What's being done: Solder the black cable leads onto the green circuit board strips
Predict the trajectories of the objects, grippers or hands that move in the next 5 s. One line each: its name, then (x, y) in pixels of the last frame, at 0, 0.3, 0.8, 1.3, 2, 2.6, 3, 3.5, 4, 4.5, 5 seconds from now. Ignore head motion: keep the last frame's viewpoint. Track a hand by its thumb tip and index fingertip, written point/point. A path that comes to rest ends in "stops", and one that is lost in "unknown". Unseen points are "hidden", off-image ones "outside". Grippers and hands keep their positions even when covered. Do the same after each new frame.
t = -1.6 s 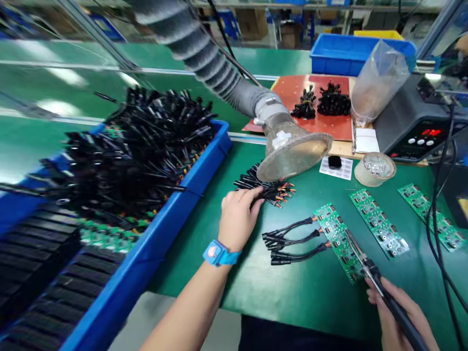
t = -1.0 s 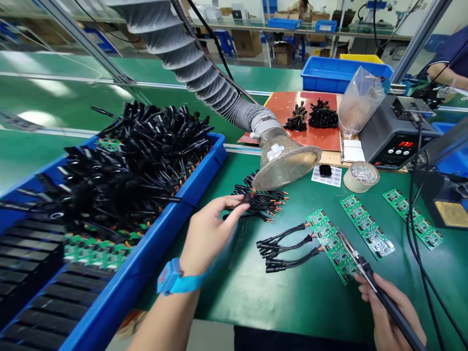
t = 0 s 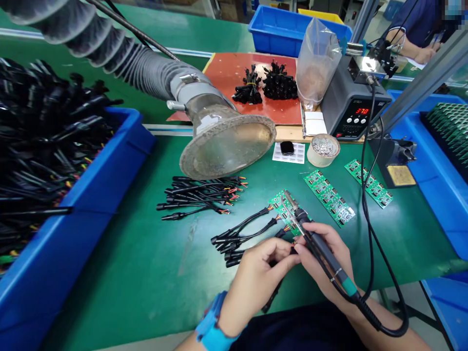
soldering iron: (323, 250) (325, 250) (332, 254) (332, 257) (325, 267) (350, 285) (354, 304) (352, 303) (353, 303) (354, 301) (351, 299)
black cable lead: (278, 278) (284, 258) (285, 261) (293, 261) (281, 257) (271, 254) (287, 248) (291, 247) stops
left hand: (299, 258)/(293, 260) (297, 257)/(297, 260) (297, 261)/(300, 263) (292, 267)/(306, 254) (292, 261)/(300, 257) (287, 253)/(287, 242) (294, 251)/(294, 241) (293, 252)/(293, 242) (293, 251)/(293, 241) stops
right hand: (297, 248)/(303, 227) (297, 253)/(304, 228) (300, 253)/(304, 231) (302, 259)/(302, 239) (301, 257)/(301, 242) (337, 278)/(337, 262) (341, 296)/(336, 276) (337, 292)/(331, 271) (337, 292)/(333, 273) (341, 293)/(338, 272) (337, 289)/(332, 268)

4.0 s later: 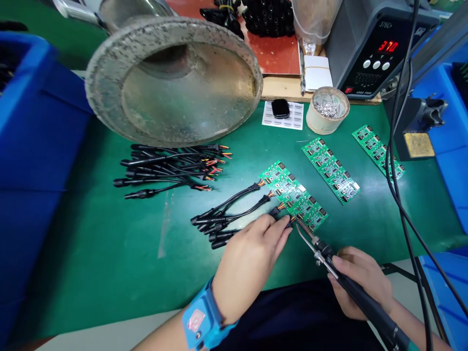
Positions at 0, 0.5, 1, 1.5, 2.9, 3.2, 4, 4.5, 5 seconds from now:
soldering iron: (355, 291) (357, 287) (354, 288) (351, 285) (353, 277) (374, 266) (351, 272) (360, 271) (353, 276)
black cable lead: (287, 225) (287, 224) (287, 223) (287, 224) (274, 229) (272, 229) (267, 224) (279, 223) (282, 220)
right hand: (337, 274)/(335, 260) (341, 275)/(341, 259) (337, 272)/(334, 256) (335, 271)/(332, 253) (334, 270)/(330, 250) (353, 269)/(361, 248) (332, 264)/(330, 246) (341, 263)/(344, 251) (336, 268)/(334, 252)

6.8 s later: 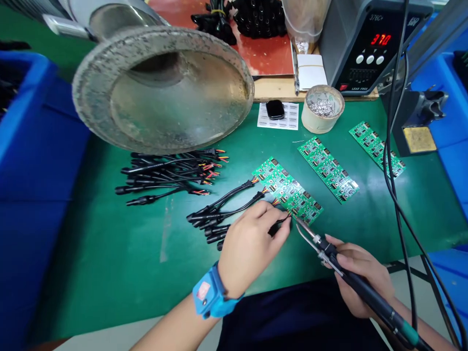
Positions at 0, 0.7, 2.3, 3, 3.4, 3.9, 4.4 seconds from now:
soldering iron: (357, 283) (353, 280) (351, 255) (329, 237) (333, 238) (319, 251) (367, 265)
black cable lead: (275, 228) (278, 229) (244, 239) stops
black cable lead: hidden hidden (46, 165) (281, 268) (285, 265) (282, 247) (280, 234)
left hand: (288, 221)/(288, 218) (289, 218)/(287, 221) (43, 161)/(35, 150) (296, 240)/(298, 238) (297, 240)/(298, 235) (293, 241)/(299, 240) (290, 237)/(288, 226)
right hand: (338, 273)/(339, 263) (337, 269)/(334, 257) (352, 266)/(351, 255) (298, 234)/(304, 211) (301, 234)/(312, 214) (305, 239)/(294, 238) (348, 254)/(352, 248)

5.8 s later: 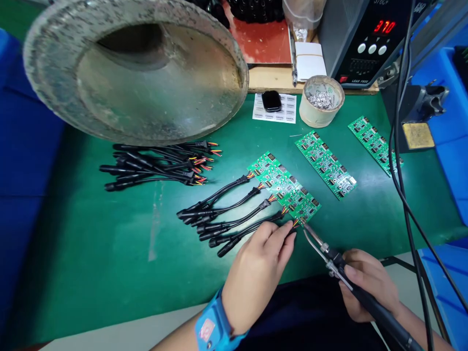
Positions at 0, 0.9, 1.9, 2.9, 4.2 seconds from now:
soldering iron: (360, 292) (352, 290) (350, 288) (359, 286) (360, 285)
left hand: (291, 236)/(292, 223) (294, 239)/(293, 227) (289, 234)/(294, 223) (290, 235)/(290, 222) (281, 239)/(296, 226)
right hand: (346, 281)/(346, 269) (338, 277)/(337, 260) (337, 273)/(335, 259) (343, 280)/(344, 263) (345, 276)/(347, 260)

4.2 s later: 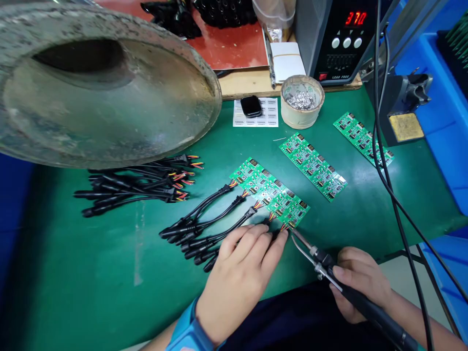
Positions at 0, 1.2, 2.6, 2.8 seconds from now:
soldering iron: (352, 294) (333, 245) (352, 292) (365, 293)
black cable lead: (276, 232) (276, 234) (266, 244) (266, 245)
left hand: (269, 250)/(286, 234) (280, 242)/(287, 227) (274, 243)/(287, 229) (273, 244)/(286, 229)
right hand: (339, 283)/(336, 270) (305, 236)/(311, 213) (334, 282)/(333, 276) (343, 279)/(343, 277)

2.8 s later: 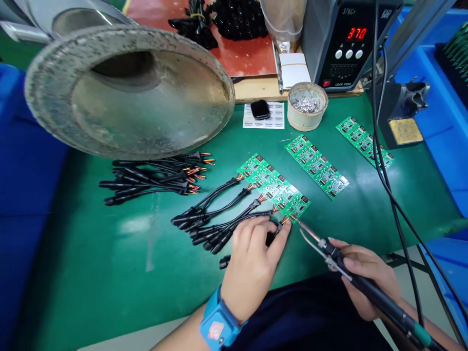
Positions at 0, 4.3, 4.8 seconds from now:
green circuit board strip: (274, 187) hidden outside

